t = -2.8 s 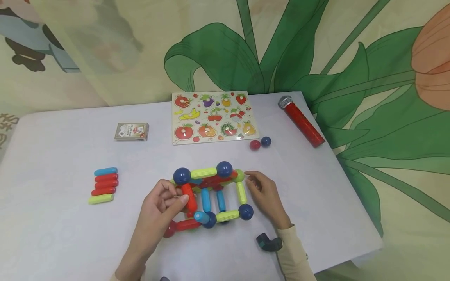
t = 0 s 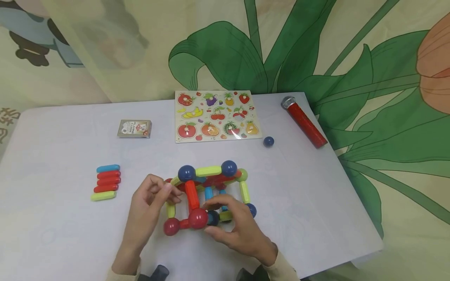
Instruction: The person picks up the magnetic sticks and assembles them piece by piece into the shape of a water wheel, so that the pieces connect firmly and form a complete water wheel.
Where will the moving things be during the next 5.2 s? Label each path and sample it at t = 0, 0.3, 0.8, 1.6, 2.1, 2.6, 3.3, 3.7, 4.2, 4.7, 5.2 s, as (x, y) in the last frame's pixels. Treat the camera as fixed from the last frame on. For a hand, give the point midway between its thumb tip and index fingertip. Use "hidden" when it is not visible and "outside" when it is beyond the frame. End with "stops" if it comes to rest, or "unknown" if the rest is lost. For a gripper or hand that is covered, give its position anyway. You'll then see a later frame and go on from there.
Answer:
lime green magnetic stick: (103, 196) (103, 196) (104, 197) (198, 196) (209, 203) (232, 209) (226, 213) stops
red magnetic stick: (105, 188) (105, 188) (105, 188) (105, 188) (105, 188) (105, 188) (110, 191) (137, 180) (199, 187) (210, 191) (241, 186)
left hand: (166, 188) (111, 188) (101, 201) (186, 200) (202, 209) (123, 182) (107, 194) (132, 184) (188, 194) (203, 198) (146, 178)
right hand: (206, 213) (247, 187) (263, 182) (226, 197) (214, 197) (234, 206) (228, 210) (239, 195) (216, 188) (210, 188) (243, 178)

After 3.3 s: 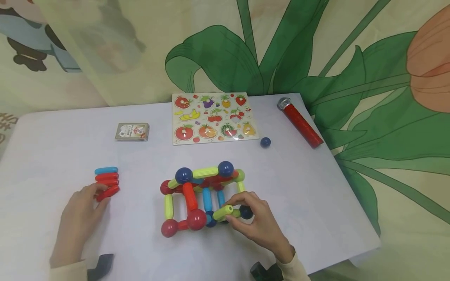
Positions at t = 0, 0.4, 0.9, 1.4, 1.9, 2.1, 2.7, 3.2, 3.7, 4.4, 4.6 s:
red magnetic stick: (108, 194) (135, 181) (196, 186) (207, 188) (237, 185) (235, 187) (231, 186) stops
dark blue magnetic ball: (265, 142) (265, 142) (265, 142) (265, 142) (265, 142) (265, 142) (265, 142) (265, 147) (257, 202) (236, 208) (236, 208)
left hand: (105, 196) (130, 186) (185, 194) (200, 197) (144, 179) (122, 181) (112, 187) (107, 184) (99, 183) (102, 185) (103, 189)
right hand: (225, 210) (236, 195) (214, 188) (207, 187) (240, 177) (237, 180) (254, 161) (260, 147) (258, 198) (237, 206) (236, 205)

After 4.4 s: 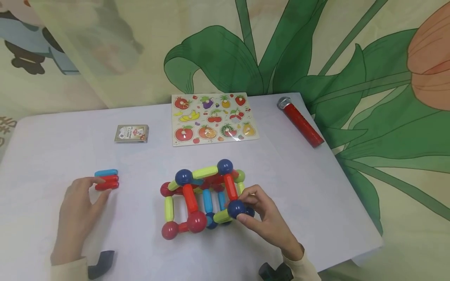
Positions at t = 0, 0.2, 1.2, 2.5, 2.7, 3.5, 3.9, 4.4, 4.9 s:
red magnetic ball: (197, 222) (197, 222) (197, 222) (197, 222) (196, 220) (187, 221) stops
red magnetic stick: (107, 186) (107, 186) (140, 196) (179, 227) (178, 227) stops
red magnetic stick: (109, 179) (109, 179) (109, 179) (109, 179) (109, 179) (109, 179) (110, 178) (134, 175) (214, 211)
left hand: (102, 188) (103, 191) (134, 203) (195, 219) (203, 221) (138, 192) (102, 183) (130, 181) (208, 216)
right hand: (237, 207) (237, 206) (257, 186) (257, 181) stops

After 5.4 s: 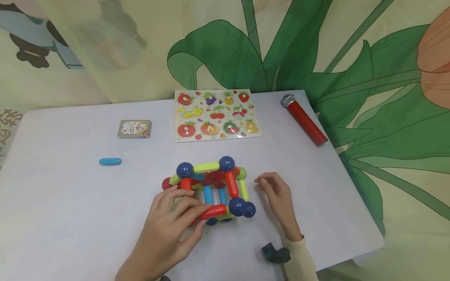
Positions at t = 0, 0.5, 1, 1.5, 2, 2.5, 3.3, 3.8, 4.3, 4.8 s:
blue magnetic stick: (110, 162) (110, 162) (110, 162) (113, 163) (185, 179) (230, 194) (243, 207) stops
left hand: (209, 216) (208, 219) (143, 174) (109, 165) (180, 181) (228, 199) (240, 213) stops
right hand: (258, 180) (240, 206) (248, 196) (257, 185) (242, 189) (231, 193) (243, 207) stops

